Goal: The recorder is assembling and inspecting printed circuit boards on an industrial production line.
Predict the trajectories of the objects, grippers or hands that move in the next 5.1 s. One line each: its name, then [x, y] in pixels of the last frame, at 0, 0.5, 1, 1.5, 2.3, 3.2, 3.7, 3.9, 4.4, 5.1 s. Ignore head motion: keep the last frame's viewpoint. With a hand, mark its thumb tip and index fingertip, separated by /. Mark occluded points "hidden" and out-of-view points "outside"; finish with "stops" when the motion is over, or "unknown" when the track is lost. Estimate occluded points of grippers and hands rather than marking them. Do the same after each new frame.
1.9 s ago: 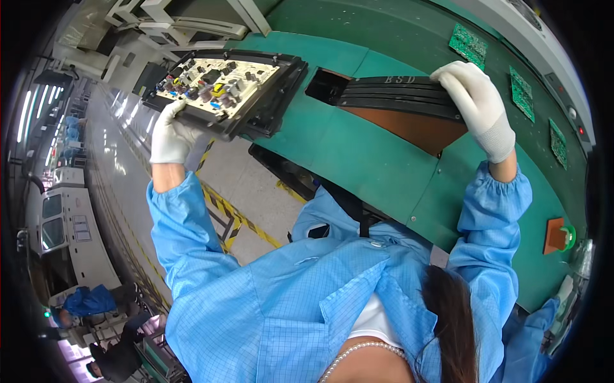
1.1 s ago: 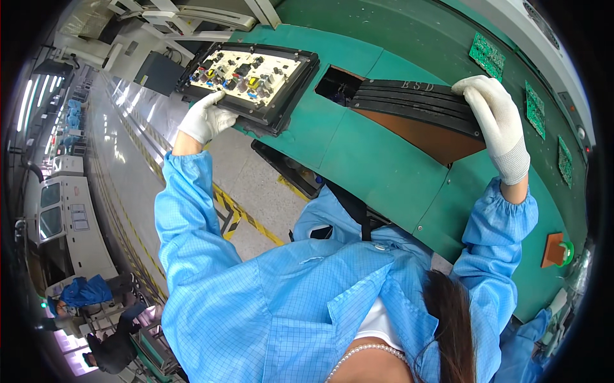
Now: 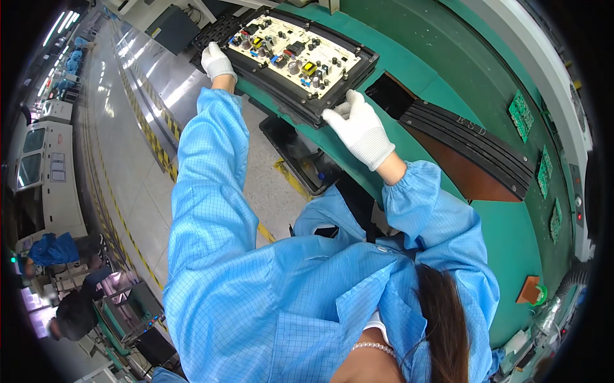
black PCB carrier tray: [291, 62] [295, 58] [295, 56] [286, 57] [291, 59] [296, 62] [305, 68] [304, 68] [290, 60] [290, 60]
left hand: [211, 42]/[215, 43] [225, 46]/[223, 39] [254, 83]/[264, 65] [216, 48]/[207, 47] [260, 15]/[248, 11] [299, 31]/[299, 17] [343, 54]/[343, 37] [340, 48]/[343, 38] [304, 48]/[306, 39] [285, 73]/[286, 61]
right hand: [324, 114]/[351, 93] [325, 120]/[334, 91] [313, 124]/[315, 96] [313, 123]/[316, 96] [315, 123]/[319, 96] [311, 123]/[314, 97] [309, 123]/[314, 96] [309, 123]/[315, 96] [316, 125]/[325, 102] [397, 76]/[407, 60]

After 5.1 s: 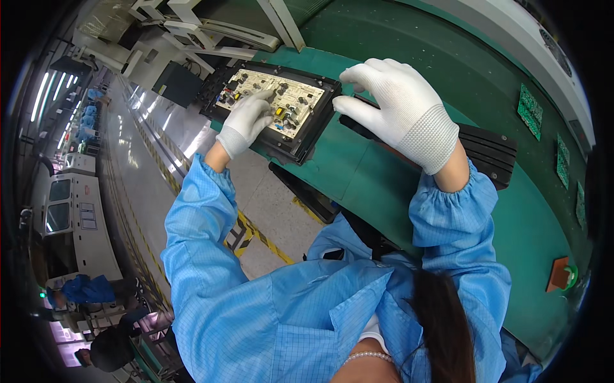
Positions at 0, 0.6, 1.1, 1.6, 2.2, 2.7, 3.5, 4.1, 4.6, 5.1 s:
green and cream circuit board: [293, 108] [293, 108] [293, 108] [293, 108] [293, 108] [293, 108] [293, 108] [293, 108] [292, 105] [278, 62]
left hand: [269, 121]/[266, 109] [270, 120]/[266, 109] [272, 119]/[268, 110] [274, 121]/[269, 111] [226, 80]/[220, 76] [229, 78]/[223, 76] [211, 98]/[210, 94] [266, 116]/[267, 105] [271, 120]/[266, 108] [245, 94]/[251, 72]
right hand: [343, 104]/[353, 84] [340, 94]/[352, 82] [331, 119]/[312, 104] [327, 119]/[316, 104] [312, 133]/[314, 119] [312, 133]/[313, 119] [314, 134]/[313, 117] [316, 131]/[315, 116] [319, 122]/[321, 109] [311, 112]/[289, 62]

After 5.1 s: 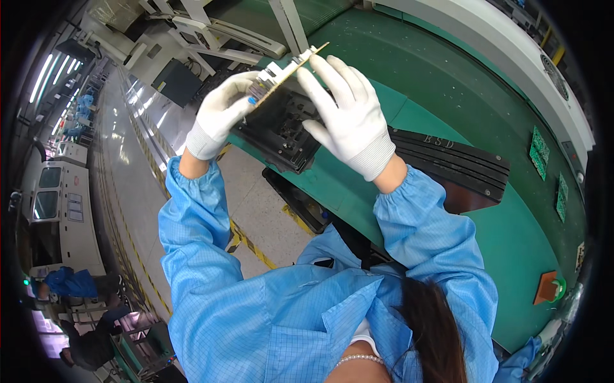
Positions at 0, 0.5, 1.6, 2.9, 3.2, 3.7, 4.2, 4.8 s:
green and cream circuit board: [288, 72] [306, 104] [465, 134] [471, 144] [440, 190] [402, 109] [469, 121] [467, 135]
green and cream circuit board: [259, 91] [276, 103] [412, 132] [435, 141] [412, 188] [289, 28] [390, 93] [400, 125]
left hand: [251, 100]/[258, 79] [291, 130]/[293, 84] [420, 132]/[431, 110] [430, 154]/[445, 128] [399, 186]/[422, 166] [341, 90]/[327, 47] [372, 132]/[379, 129] [360, 166]/[368, 160]
right hand: [316, 124]/[301, 73] [335, 120]/[331, 87] unknown

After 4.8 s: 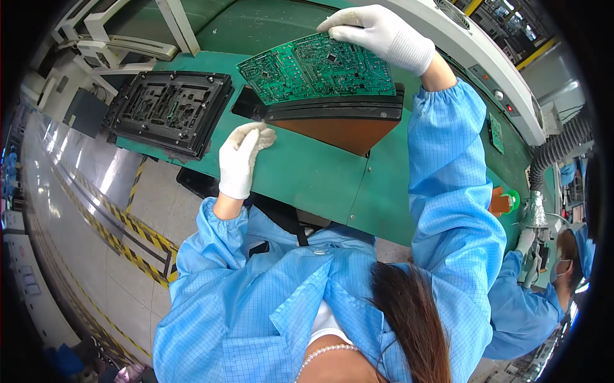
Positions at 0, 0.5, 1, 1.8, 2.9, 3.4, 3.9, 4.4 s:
green and cream circuit board: [347, 65] [296, 99] [339, 147] [448, 194] [436, 93] [432, 79] stops
green and cream circuit board: [276, 75] [252, 110] [266, 144] [395, 176] [404, 138] [410, 140] [409, 142] [424, 148]
left hand: [253, 132]/[262, 125] [241, 154]/[248, 147] [194, 151]/[198, 139] [398, 175]/[395, 164] [398, 126]/[395, 121] [405, 129]/[402, 126] [405, 131]/[402, 127] [409, 123]/[411, 128]
right hand: [334, 33]/[329, 29] [335, 118]/[315, 106] [376, 149]/[358, 128] [468, 188]/[470, 161] [448, 77]/[447, 84] [445, 83]/[458, 80] [443, 82]/[456, 69] [446, 123]/[439, 125]

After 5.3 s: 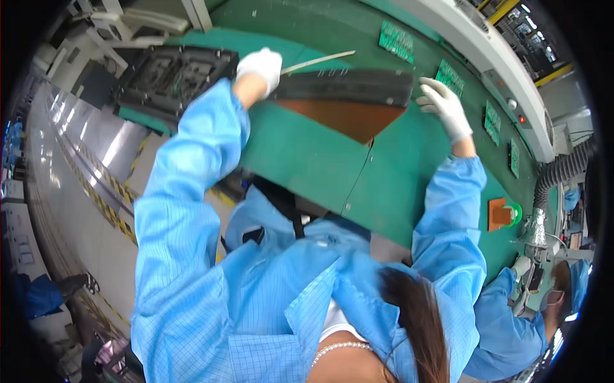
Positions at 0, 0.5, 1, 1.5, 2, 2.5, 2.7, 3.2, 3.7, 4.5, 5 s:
thin PCB edge strip: [315, 61] [254, 88] [209, 113] hidden hidden hidden hidden hidden hidden hidden hidden
blue fabric cap: hidden hidden hidden [341, 170] [341, 170] [356, 170] [354, 164] [335, 179] [350, 179] [338, 183] [344, 177]
white face mask: hidden hidden hidden hidden hidden hidden hidden [362, 152] [357, 160] [336, 168] [352, 152]
right hand: [424, 85]/[421, 79] [450, 153]/[438, 154] [316, 149]/[312, 143] [351, 154]/[349, 148] [362, 201]/[372, 179] [369, 169]/[380, 155] [357, 195]/[377, 168] [382, 167]/[390, 166] [382, 175]/[382, 173] [346, 178]/[343, 170] [367, 157]/[366, 154]

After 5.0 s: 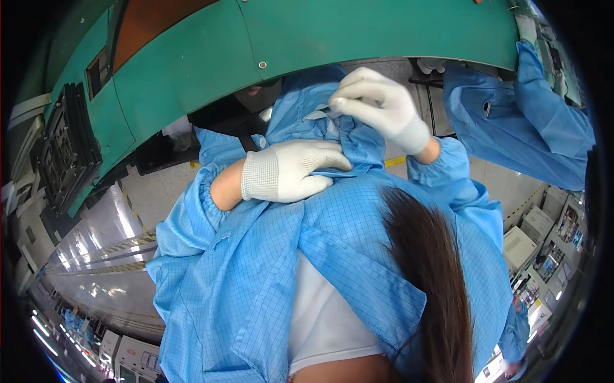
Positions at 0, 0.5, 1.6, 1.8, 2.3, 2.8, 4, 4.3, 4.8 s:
blue fabric cap: [331, 132] [341, 116] [313, 124] [313, 125] [316, 129] [310, 123] [328, 114] [327, 107] [330, 99]
white face mask: [321, 114] outside [402, 151] [382, 161] [378, 150] [370, 142] [383, 148] [377, 143] [383, 147]
left hand: [327, 182]/[346, 170] [336, 136]/[339, 123] [294, 169]/[296, 123] [294, 157]/[294, 141] [327, 148]/[330, 138] [309, 117]/[316, 109] [339, 157]/[364, 136] [325, 136]/[336, 117] [339, 126]/[343, 118]

